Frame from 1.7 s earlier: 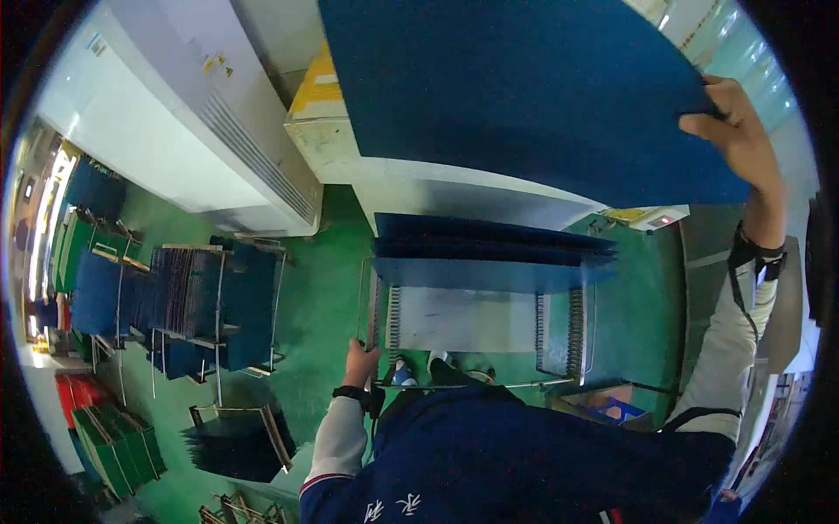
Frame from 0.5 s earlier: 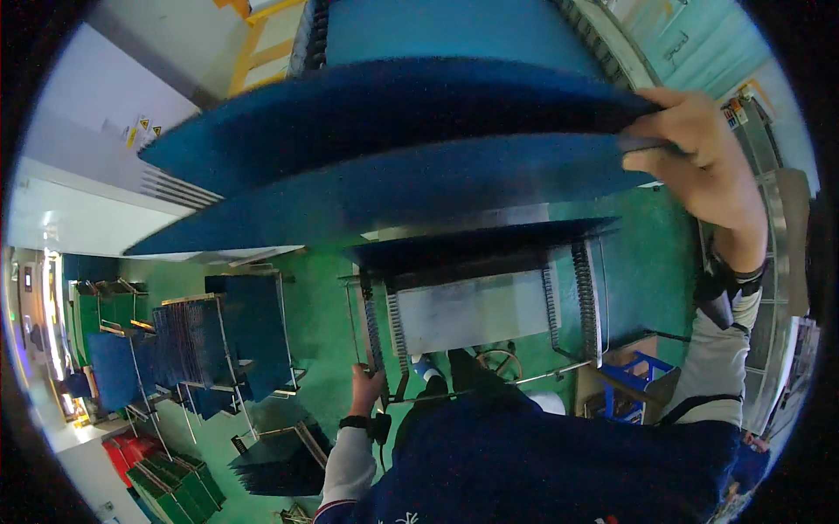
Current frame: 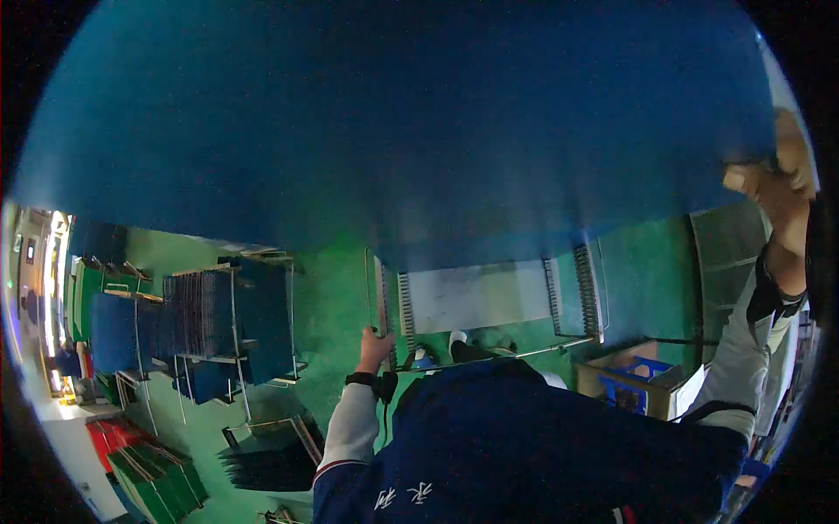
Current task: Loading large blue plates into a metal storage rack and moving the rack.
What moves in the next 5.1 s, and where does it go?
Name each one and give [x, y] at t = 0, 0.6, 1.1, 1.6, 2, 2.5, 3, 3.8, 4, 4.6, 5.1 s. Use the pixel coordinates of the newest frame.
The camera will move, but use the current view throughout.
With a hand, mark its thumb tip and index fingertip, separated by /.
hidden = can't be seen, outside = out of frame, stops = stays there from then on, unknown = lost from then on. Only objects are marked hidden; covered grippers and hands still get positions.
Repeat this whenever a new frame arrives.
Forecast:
large blue plate: [393, 131] [412, 289] [448, 297] [443, 298] [443, 292] [480, 287] [512, 283] [522, 295] [521, 304] [492, 351] [478, 354]
large blue plate: [437, 125] [422, 234] [454, 267] [449, 274] [445, 262] [485, 261] [530, 259] [550, 263] [552, 271] [575, 227] [597, 41]
large blue plate: [420, 96] [420, 192] [463, 244] [450, 258] [444, 247] [472, 240] [501, 226] stops
left hand: [393, 336]/[371, 329] [314, 329]/[333, 299] [326, 317]/[338, 303] [303, 311]/[325, 311] [257, 295]/[282, 285] [315, 270]/[319, 273] [400, 241]/[394, 252] [415, 263]/[412, 257] [424, 275]/[421, 266] [350, 321]/[351, 326] [332, 335]/[337, 337]
right hand: [734, 179]/[731, 108] [577, 312]/[587, 299] [542, 304]/[542, 285] [537, 299]/[539, 284] [532, 304]/[536, 286] [576, 294]/[571, 271] [583, 283]/[594, 263] [620, 280]/[603, 277] [614, 284]/[602, 281] [660, 247]/[645, 237] [705, 148]/[685, 132]

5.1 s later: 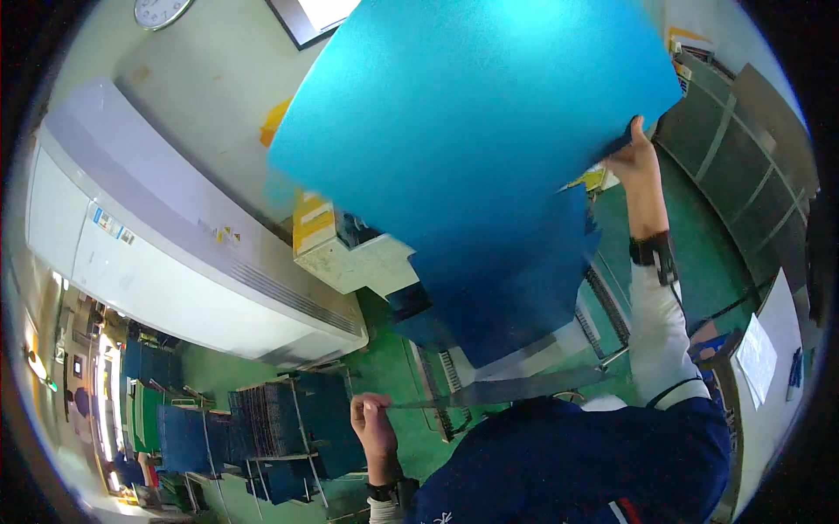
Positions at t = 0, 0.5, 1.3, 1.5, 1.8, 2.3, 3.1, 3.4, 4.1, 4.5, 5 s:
large blue plate: [498, 392] [489, 388] [495, 376] [493, 376] [493, 376] [501, 382] [502, 321] [463, 348] [440, 374] [428, 378] [330, 420]
large blue plate: [478, 105] [445, 132] [443, 163] [443, 166] [441, 162] [423, 143] stops
large blue plate: [505, 288] [505, 288] [505, 288] [505, 288] [505, 288] [505, 288] [503, 303] [467, 331] [451, 353] [441, 356] [360, 393]
left hand: [370, 402]/[377, 404] [366, 398]/[372, 401] [367, 388]/[374, 391] [364, 390]/[371, 393] [364, 392]/[371, 395] [370, 372]/[376, 376] [397, 335]/[392, 329] [356, 371]/[360, 370] [336, 408]/[343, 404] [321, 408]/[326, 398] [297, 447]/[264, 425]
right hand: [630, 121]/[609, 119] [531, 129]/[530, 133] [520, 168]/[523, 168] [515, 172]/[517, 169] [520, 165]/[517, 163] [580, 167]/[573, 178] [609, 243]/[592, 255] [566, 289]/[557, 289] [531, 331]/[530, 318] [489, 365]/[493, 352] [392, 400]/[397, 385]

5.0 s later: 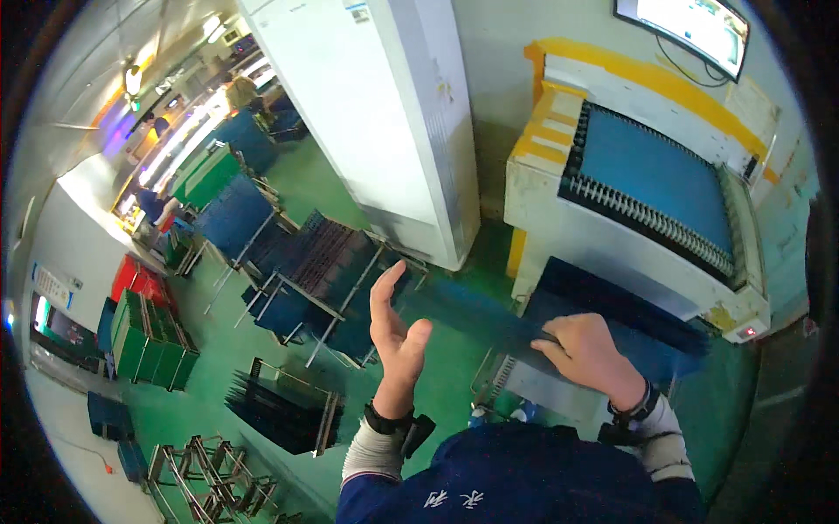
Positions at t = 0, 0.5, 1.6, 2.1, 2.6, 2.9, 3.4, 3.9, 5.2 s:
large blue plate: [478, 321] [492, 329] [585, 334] [613, 347] [607, 358] [608, 364] [600, 371] [588, 377] [604, 365]
large blue plate: [482, 313] [497, 322] [601, 326] [628, 332] [621, 328] [621, 334] [599, 329] [626, 303] [659, 239]
left hand: [431, 322]/[399, 271] [479, 292]/[456, 278] [587, 319]/[568, 303] [619, 334]/[613, 309] [613, 348]/[610, 315] [617, 351]/[617, 321] [595, 352]/[582, 343] [523, 345]/[498, 337] [532, 332]/[496, 314]
right hand: [540, 348]/[550, 339] [535, 355]/[544, 345] [616, 353]/[602, 346] [638, 354]/[619, 352] [628, 349]/[616, 353] [627, 357]/[616, 362] [619, 360]/[618, 353] [653, 335]/[656, 327] [699, 301]/[696, 297]

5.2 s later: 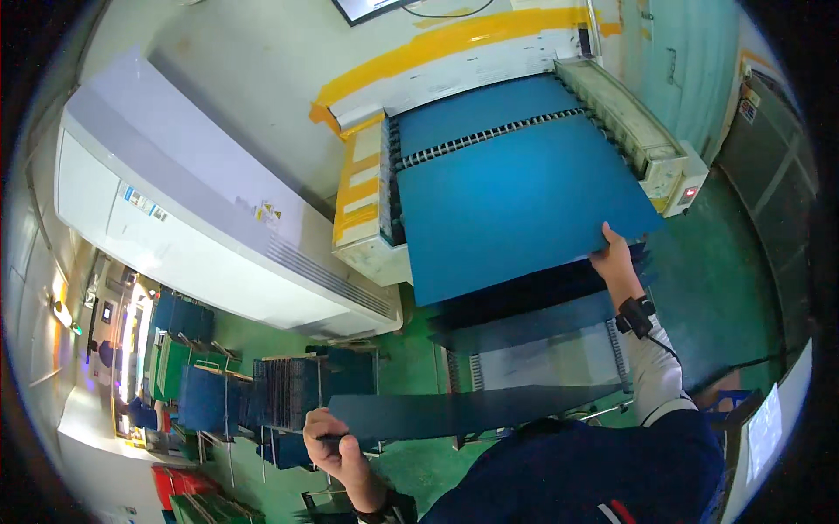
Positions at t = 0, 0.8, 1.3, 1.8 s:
large blue plate: [472, 411] [472, 399] [476, 395] [476, 388]
large blue plate: [518, 203] [514, 185] [515, 182] [513, 177]
left hand: [355, 440]/[338, 430] [357, 431]/[340, 424] [365, 426]/[344, 419] [366, 419]/[348, 418]
right hand: [605, 222]/[600, 219] [597, 205]/[593, 204] [594, 200]/[589, 202] [592, 196]/[588, 198]

